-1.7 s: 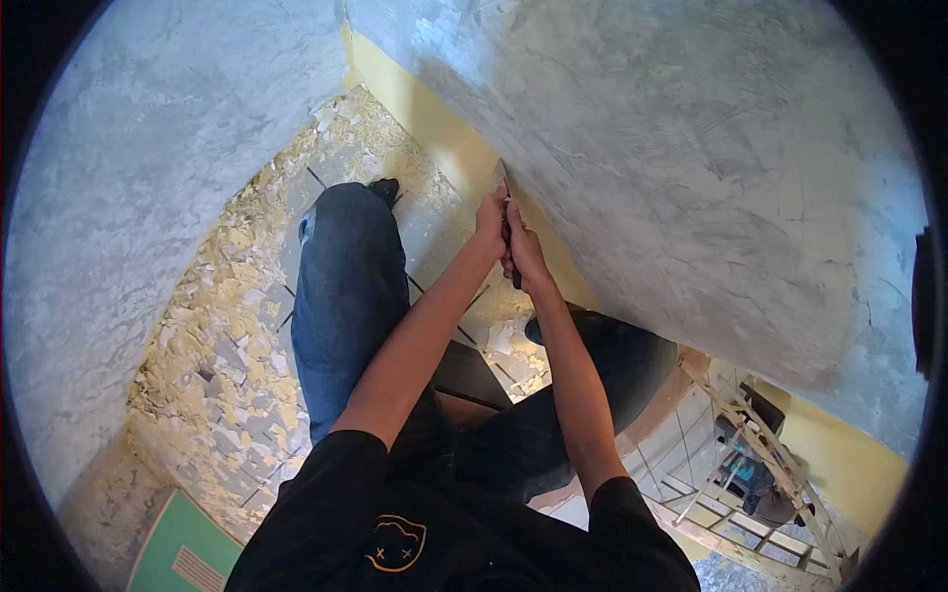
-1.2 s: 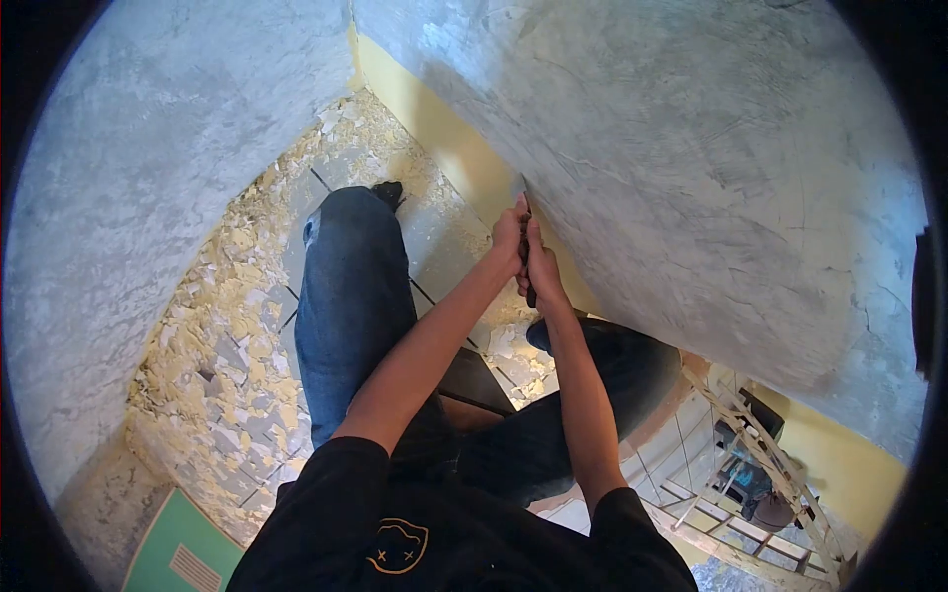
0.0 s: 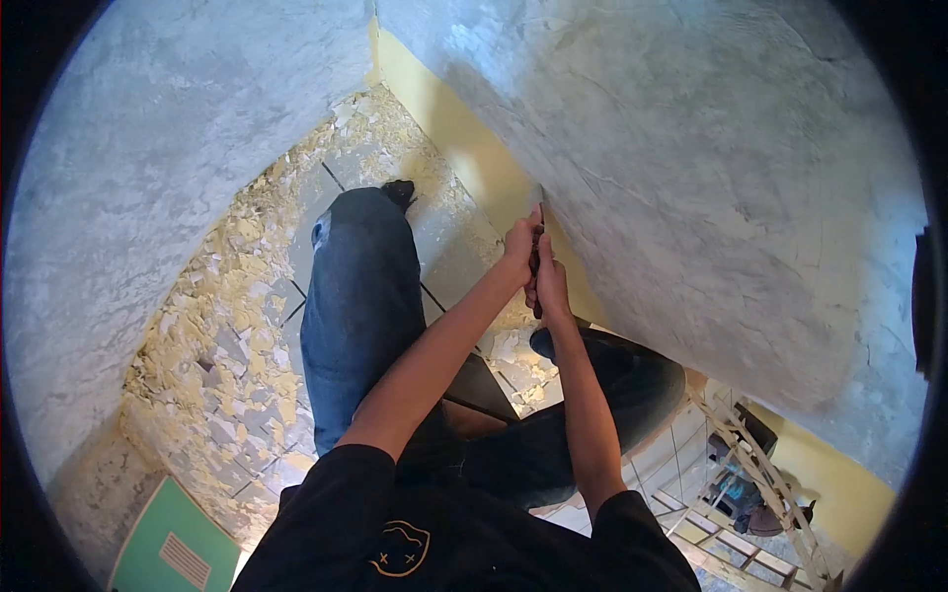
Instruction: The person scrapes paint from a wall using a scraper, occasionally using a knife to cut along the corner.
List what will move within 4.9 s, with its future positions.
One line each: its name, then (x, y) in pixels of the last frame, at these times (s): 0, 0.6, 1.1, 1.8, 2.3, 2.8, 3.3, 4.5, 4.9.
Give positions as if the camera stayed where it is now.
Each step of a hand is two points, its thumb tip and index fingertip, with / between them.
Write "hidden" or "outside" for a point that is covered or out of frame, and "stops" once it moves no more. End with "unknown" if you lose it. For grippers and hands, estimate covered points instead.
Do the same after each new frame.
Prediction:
metal paint scraper with black handle: (536, 249) (536, 248) (531, 246) (521, 236) (503, 226) (514, 234) (514, 223) (509, 215) (504, 214)
left hand: (532, 202)/(542, 227) (536, 203)/(539, 229) (528, 200)/(538, 227) (522, 189)/(526, 219) (511, 182)/(512, 204) (523, 190)/(521, 209) (511, 183)/(518, 204) (508, 174)/(514, 191) (506, 172)/(509, 191)
right hand: (547, 233)/(524, 261) (547, 233)/(529, 270) (537, 229)/(520, 266) (528, 221)/(519, 260) (515, 208)/(496, 247) (529, 216)/(510, 256) (527, 211)/(507, 251) (523, 198)/(509, 241) (517, 195)/(503, 238)

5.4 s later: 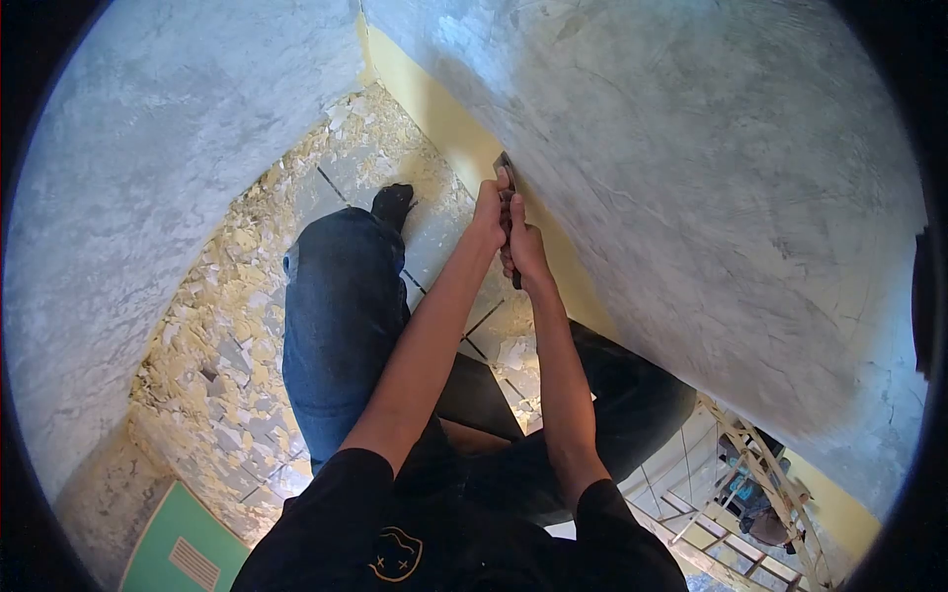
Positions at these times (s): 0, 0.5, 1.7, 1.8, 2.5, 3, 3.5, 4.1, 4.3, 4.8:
metal paint scraper with black handle: (507, 218) (490, 178) (498, 205) (506, 223) (508, 220) (504, 217) (507, 223) (506, 220) (499, 215) (499, 210)
left hand: (505, 167)/(511, 189) (476, 127)/(497, 154) (493, 160)/(504, 177) (506, 177)/(514, 197) (502, 165)/(517, 193) (501, 170)/(512, 187) (505, 174)/(512, 191) (502, 178)/(512, 190) (498, 175)/(506, 190) (493, 164)/(498, 184)
right hand: (521, 196)/(508, 244) (496, 157)/(497, 204) (504, 185)/(497, 232) (514, 202)/(504, 250) (518, 201)/(511, 248) (516, 199)/(504, 247) (514, 195)/(497, 242) (513, 200)/(497, 250) (507, 194)/(493, 242) (508, 187)/(496, 236)

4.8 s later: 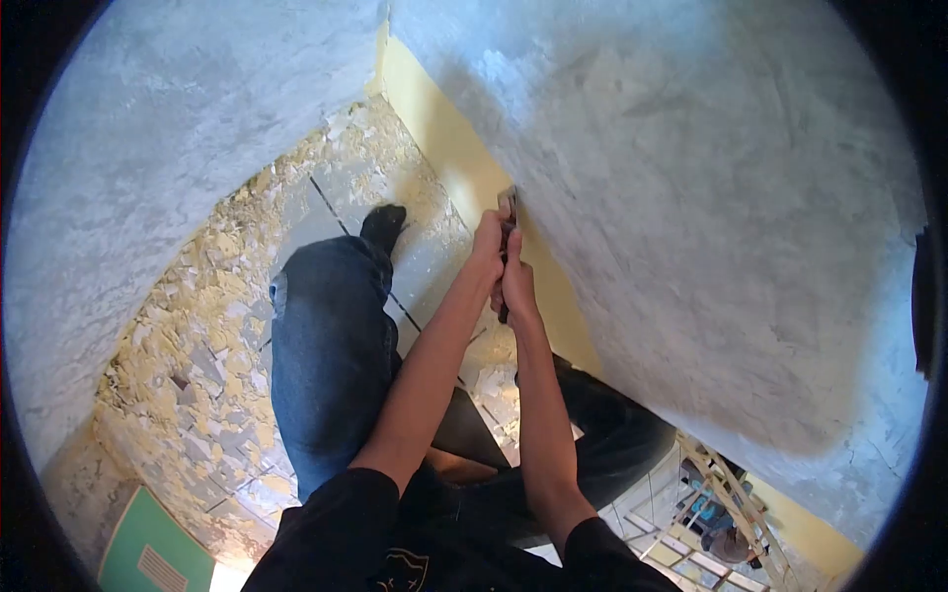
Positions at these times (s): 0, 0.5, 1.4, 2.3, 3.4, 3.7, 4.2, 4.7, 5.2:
metal paint scraper with black handle: (505, 250) (509, 258) (507, 246) (512, 260) (543, 385) (549, 377) (592, 362) (581, 359) (583, 360)
left hand: (501, 201)/(505, 222) (508, 209)/(513, 226) (501, 194)/(510, 212) (508, 214)/(520, 230) (480, 317)/(476, 309) (493, 340)/(492, 332) (555, 356)/(568, 318) (580, 357)/(585, 320) (582, 358)/(584, 326)
right hand: (520, 231)/(501, 277) (519, 232)/(499, 278) (521, 232)/(506, 277) (524, 244)/(505, 286) (534, 396)/(543, 383) (538, 387)/(546, 372) (591, 378)/(587, 356) (591, 368)/(581, 346) (587, 371)/(582, 346)

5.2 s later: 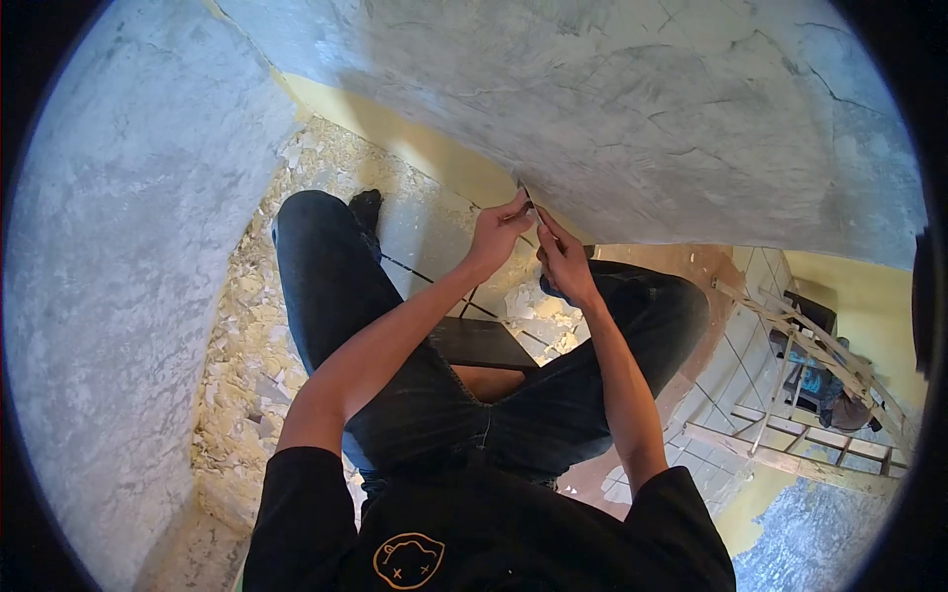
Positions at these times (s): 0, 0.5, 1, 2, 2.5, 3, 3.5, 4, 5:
metal paint scraper with black handle: (538, 222) (511, 203) (528, 211) (534, 215) (533, 214) (535, 216) (538, 219) (542, 223) (534, 217)
left hand: (531, 219)/(526, 192) (507, 194)/(503, 172) (521, 202)/(517, 184) (527, 209)/(523, 188) (526, 208)/(524, 186) (532, 210)/(527, 187) (532, 214)/(531, 193) (537, 218)/(536, 195) (526, 211)/(525, 189)
right hand: (541, 228)/(535, 211) (514, 206)/(509, 190) (532, 219)/(527, 201) (537, 221)/(534, 204) (539, 223)/(536, 206) (538, 221)/(534, 204) (542, 224)/(537, 210) (544, 228)/(538, 213) (534, 224)/(529, 208)

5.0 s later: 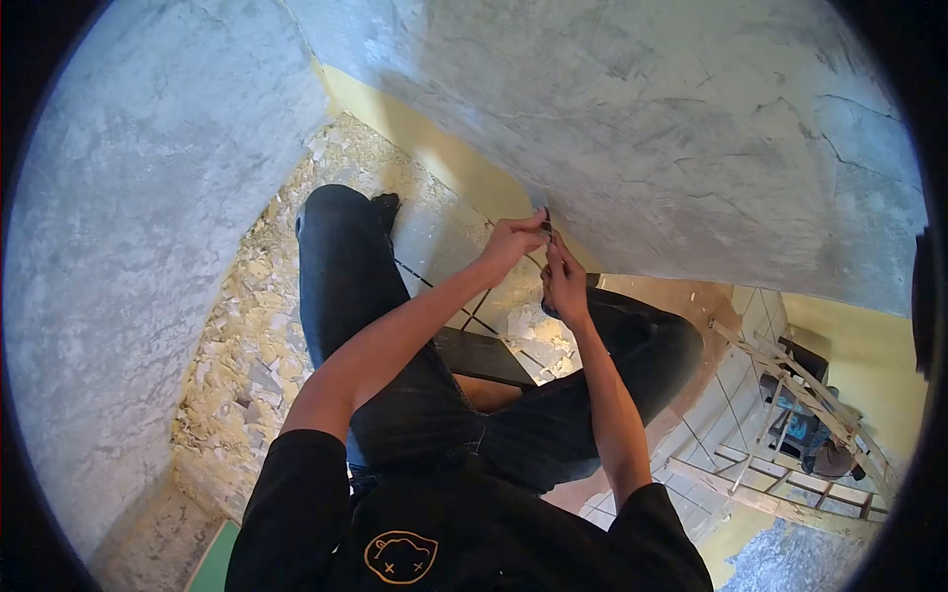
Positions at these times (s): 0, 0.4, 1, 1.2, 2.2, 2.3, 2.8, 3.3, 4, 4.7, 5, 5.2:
metal paint scraper with black handle: (551, 240) (544, 232) (527, 220) (552, 237) (535, 224) (545, 234) (546, 235) (543, 232) (541, 230) (558, 245) (541, 230) (554, 241)
left hand: (545, 233)/(546, 212) (542, 224)/(545, 209) (526, 215)/(523, 192) (547, 234)/(547, 210) (534, 219)/(531, 201) (542, 227)/(541, 209) (543, 221)/(547, 212) (543, 220)/(545, 207) (540, 223)/(539, 205) (553, 234)/(551, 214) (540, 216)/(539, 202) (547, 231)/(547, 215)
right hand: (551, 247)/(547, 231) (546, 239)/(543, 224) (531, 224)/(529, 211) (551, 245)/(547, 230) (538, 229)/(534, 216) (547, 241)/(543, 226) (548, 241)/(545, 227) (547, 236)/(544, 222) (544, 237)/(540, 224) (560, 252)/(556, 235) (542, 236)/(540, 219) (554, 250)/(549, 233)

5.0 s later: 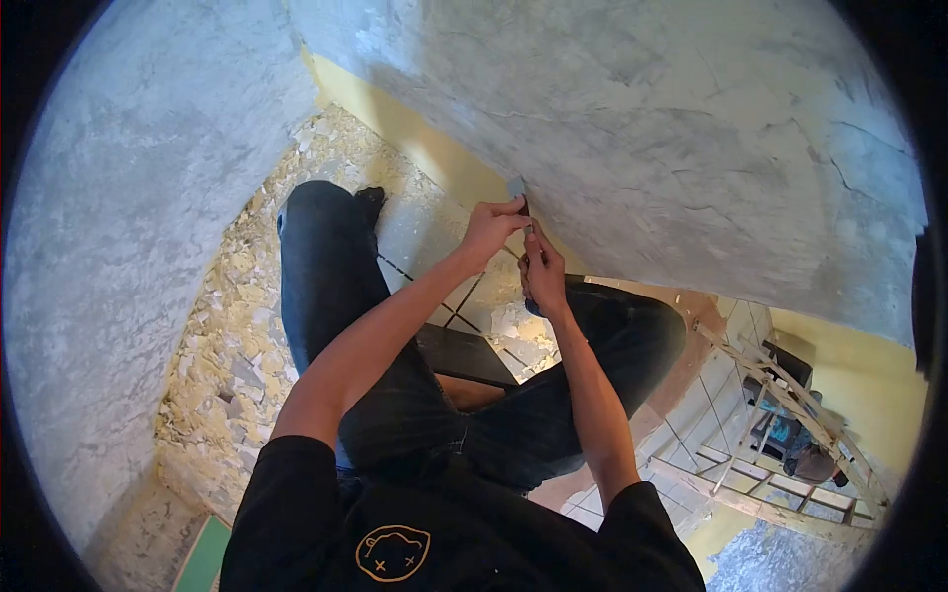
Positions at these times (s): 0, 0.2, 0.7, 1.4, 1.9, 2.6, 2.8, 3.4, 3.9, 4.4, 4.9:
metal paint scraper with black handle: (529, 231) (541, 243) (529, 233) (523, 227) (508, 212) (529, 231) (538, 239) (535, 237) (539, 244) (538, 246) (533, 238)
left hand: (528, 217)/(527, 202) (535, 232)/(535, 215) (526, 222)/(526, 206) (519, 213)/(518, 199) (507, 201)/(504, 187) (529, 221)/(526, 205) (540, 230)/(537, 213) (540, 224)/(537, 209) (546, 235)/(540, 212) (546, 235)/(541, 214) (536, 225)/(531, 205)
right hand: (530, 237)/(528, 219) (541, 252)/(536, 234) (531, 241)/(529, 222) (525, 234)/(522, 216) (508, 216)/(508, 203) (530, 237)/(529, 221) (539, 245)/(538, 228) (537, 242)/(534, 225) (541, 249)/(531, 240) (540, 250)/(535, 234) (537, 244)/(524, 246)

